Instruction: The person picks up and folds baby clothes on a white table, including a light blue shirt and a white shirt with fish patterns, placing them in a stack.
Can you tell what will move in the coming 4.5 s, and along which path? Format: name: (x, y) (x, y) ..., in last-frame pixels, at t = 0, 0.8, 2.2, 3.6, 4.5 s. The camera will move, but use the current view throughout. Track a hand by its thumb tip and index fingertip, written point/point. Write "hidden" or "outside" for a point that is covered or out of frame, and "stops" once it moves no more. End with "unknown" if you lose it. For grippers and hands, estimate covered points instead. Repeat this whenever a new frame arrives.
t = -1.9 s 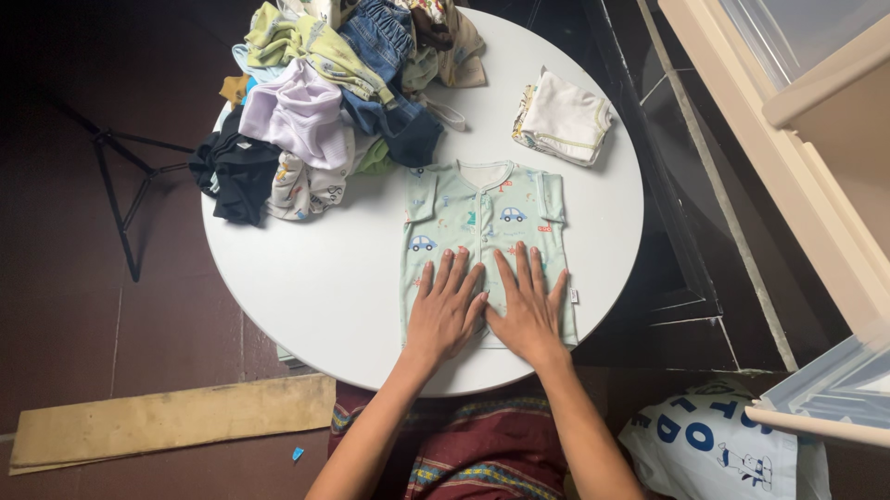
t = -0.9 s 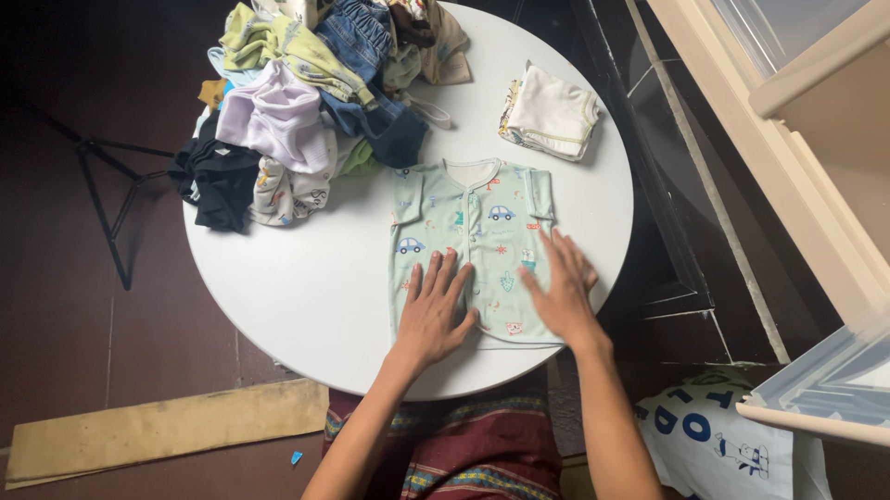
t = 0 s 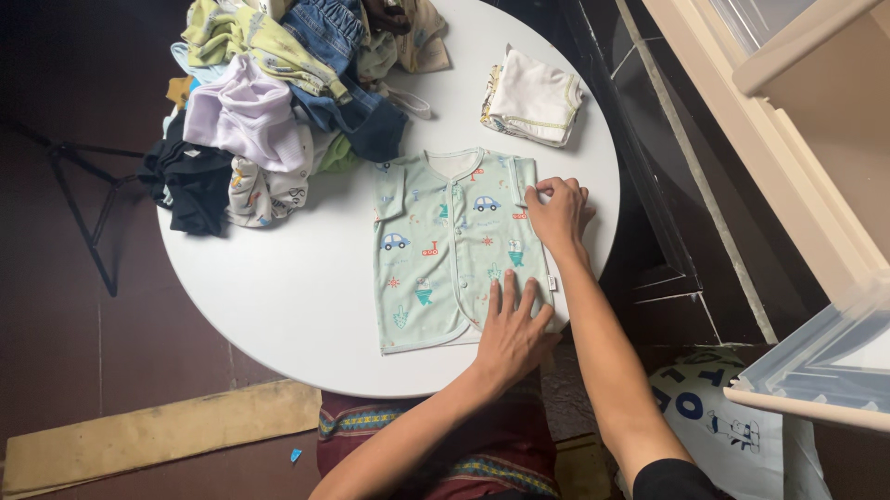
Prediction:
light mint baby shirt with car print: (462, 250) (433, 252) (410, 258) stops
left hand: (555, 338)/(544, 307) (458, 326)/(456, 315) (389, 352)/(382, 338) (375, 352)/(367, 340) (374, 317)/(362, 317)
right hand: (529, 194)/(537, 194) (487, 175)/(483, 157) (382, 200)/(372, 168) (379, 255)/(373, 243) (396, 312)/(394, 285)

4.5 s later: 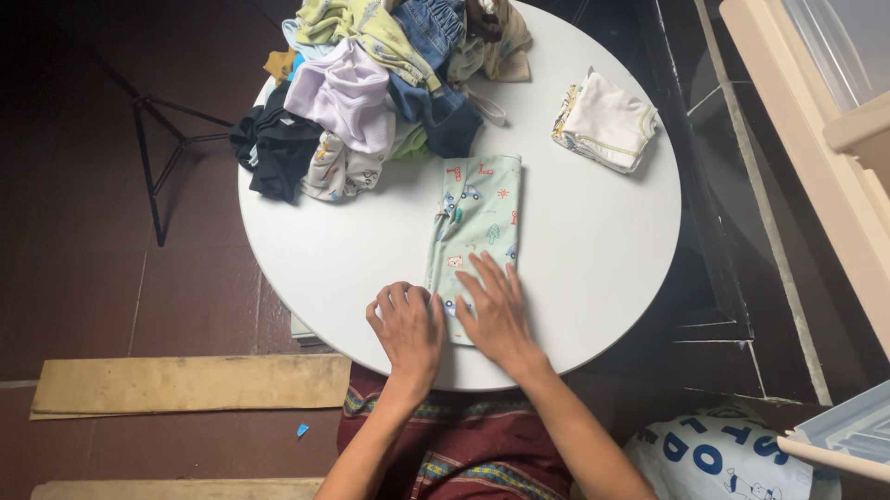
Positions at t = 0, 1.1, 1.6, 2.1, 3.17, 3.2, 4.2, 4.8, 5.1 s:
left hand: (437, 300)/(425, 298) (437, 313)/(427, 315) (432, 311)/(421, 315) (436, 318)/(420, 321) (442, 259)/(432, 257) (441, 260)/(431, 257) (456, 208)/(437, 200) (448, 173)/(440, 174) (442, 172)/(438, 176)
right hand: (457, 300)/(459, 274) (437, 338)/(455, 284) (492, 331)/(467, 293) (489, 341)/(480, 296) (481, 294)/(503, 255) (481, 294)/(503, 255) (478, 258)/(499, 222) (480, 203)/(499, 169) (472, 209)/(496, 174)

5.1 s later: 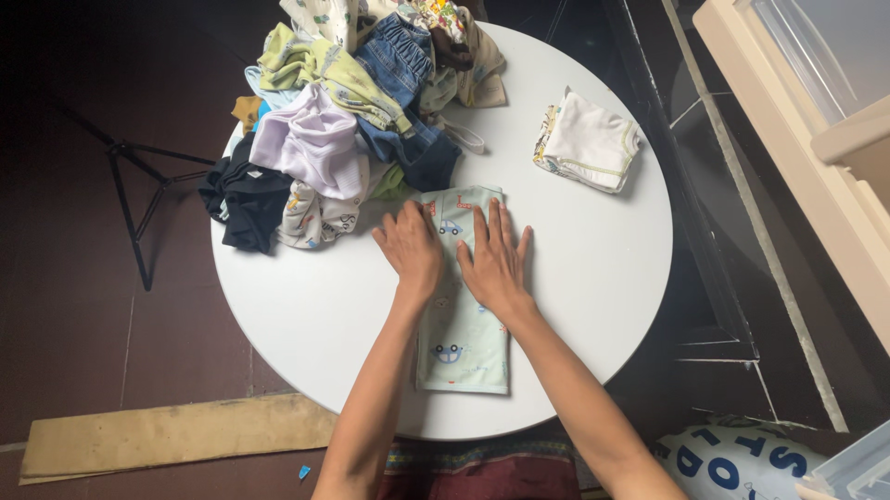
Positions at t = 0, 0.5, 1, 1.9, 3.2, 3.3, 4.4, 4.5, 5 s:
light mint baby shirt with car print: (462, 290) (461, 292) (463, 297) (461, 300) (501, 277) stops
left hand: (425, 210)/(421, 215) (431, 212)/(423, 212) (455, 286)/(448, 244) (491, 318)/(431, 268) (521, 323)/(471, 263) (518, 327)/(471, 265) (516, 338)/(469, 273) (502, 327)/(468, 271) (477, 317)/(464, 274)
right hand: (460, 245)/(481, 207) (460, 249)/(478, 208) (456, 246)/(456, 218) (435, 258)/(453, 206) (475, 235)/(498, 189) (474, 235)/(498, 189) (466, 236)/(473, 190) (467, 246)/(477, 199) (486, 318)/(494, 276)

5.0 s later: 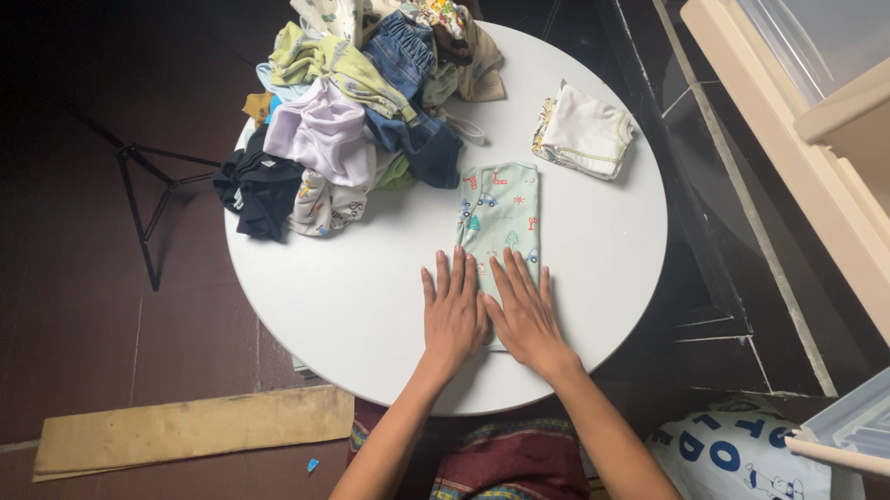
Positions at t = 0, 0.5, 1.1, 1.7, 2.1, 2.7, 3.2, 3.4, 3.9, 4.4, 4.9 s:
light mint baby shirt with car print: (498, 257) (497, 257) (499, 257) (498, 263) (502, 263) (506, 248) (520, 222) (513, 216) (505, 215) stops
left hand: (480, 298)/(467, 258) (477, 296)/(462, 257) (476, 358)/(477, 335) (478, 340)/(473, 325) (502, 366)/(485, 311) (474, 297)/(477, 284) (491, 200)/(486, 197) (483, 176)/(474, 183) (478, 177)/(466, 181) (487, 191)/(477, 179) (509, 219)/(502, 189)
right hand: (488, 298)/(496, 258) (491, 312)/(497, 275) (480, 354)/(485, 316) (501, 354)/(491, 326) (528, 329)/(518, 311) (537, 300)/(549, 283) (557, 207)/(562, 202) (546, 187)/(549, 188) (533, 185)/(543, 184) (532, 189)/(546, 170) (512, 209)/(527, 179)

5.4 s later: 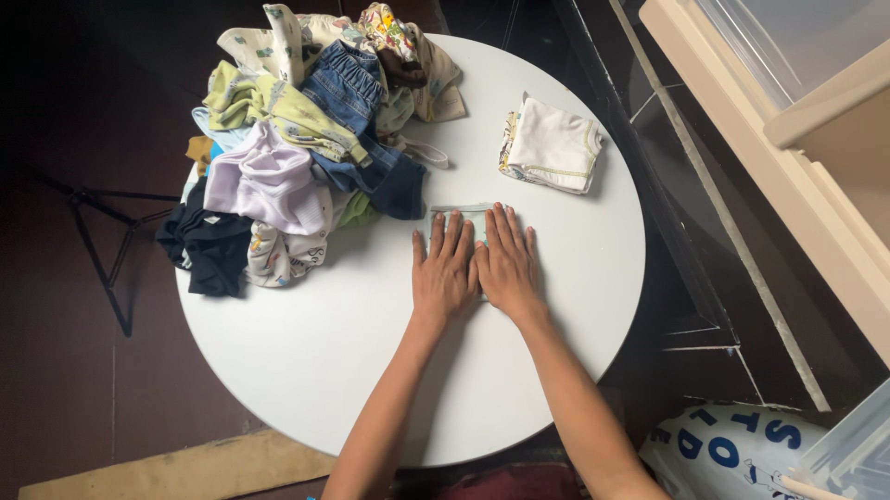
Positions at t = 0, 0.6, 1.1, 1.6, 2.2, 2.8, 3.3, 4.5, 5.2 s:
light mint baby shirt with car print: (470, 250) (473, 258) (459, 291) (462, 298) (465, 299) (464, 301) (502, 245) (562, 135) (557, 141)
left hand: (476, 256)/(465, 221) (477, 267)/(463, 227) (465, 298)/(421, 277) (442, 301)/(427, 284) (432, 302)/(429, 280) (432, 308)/(431, 279) (467, 247)/(468, 218) (531, 126)/(539, 99) (531, 141)/(536, 112)
right hand: (481, 246)/(492, 212) (546, 238)/(519, 224) (529, 248)/(514, 242) (522, 248)/(514, 247) (493, 277)/(504, 256) (476, 316)/(493, 288) (526, 259)/(543, 224) (584, 153)/(605, 127) (580, 157)/(606, 133)

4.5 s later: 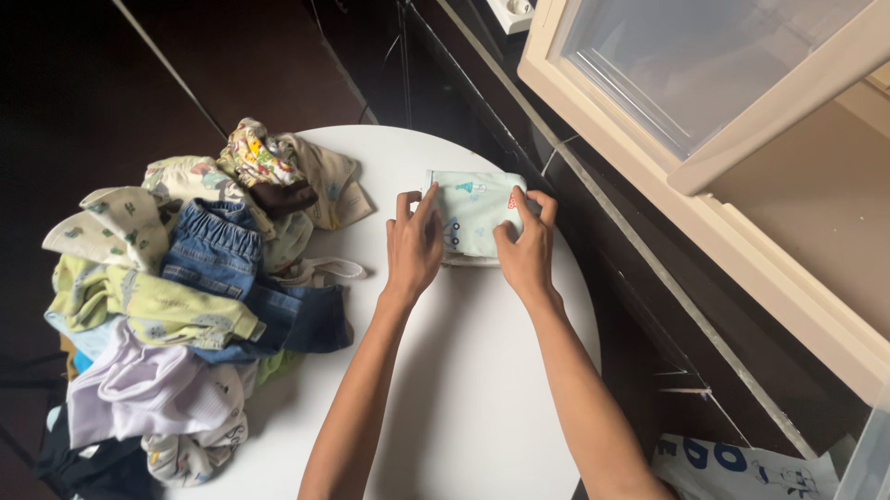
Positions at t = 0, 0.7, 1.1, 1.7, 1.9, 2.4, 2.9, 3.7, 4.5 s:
light mint baby shirt with car print: (473, 214) (471, 218) (475, 222) (479, 237) stops
left hand: (435, 217)/(435, 186) (441, 230)/(437, 197) (459, 241)/(460, 200) (459, 268)/(454, 231) (452, 302)/(447, 262) (435, 410)/(426, 369) (412, 457)/(394, 421) (390, 462)/(373, 438) (202, 484)/(168, 456)
right hand: (503, 226)/(517, 190) (501, 227)/(521, 193) (490, 234)/(509, 199) (488, 258)/(502, 224) (467, 299)/(478, 263) (439, 414)/(434, 371) (423, 450)/(413, 413) (401, 443)/(397, 415) (260, 460)/(270, 447)

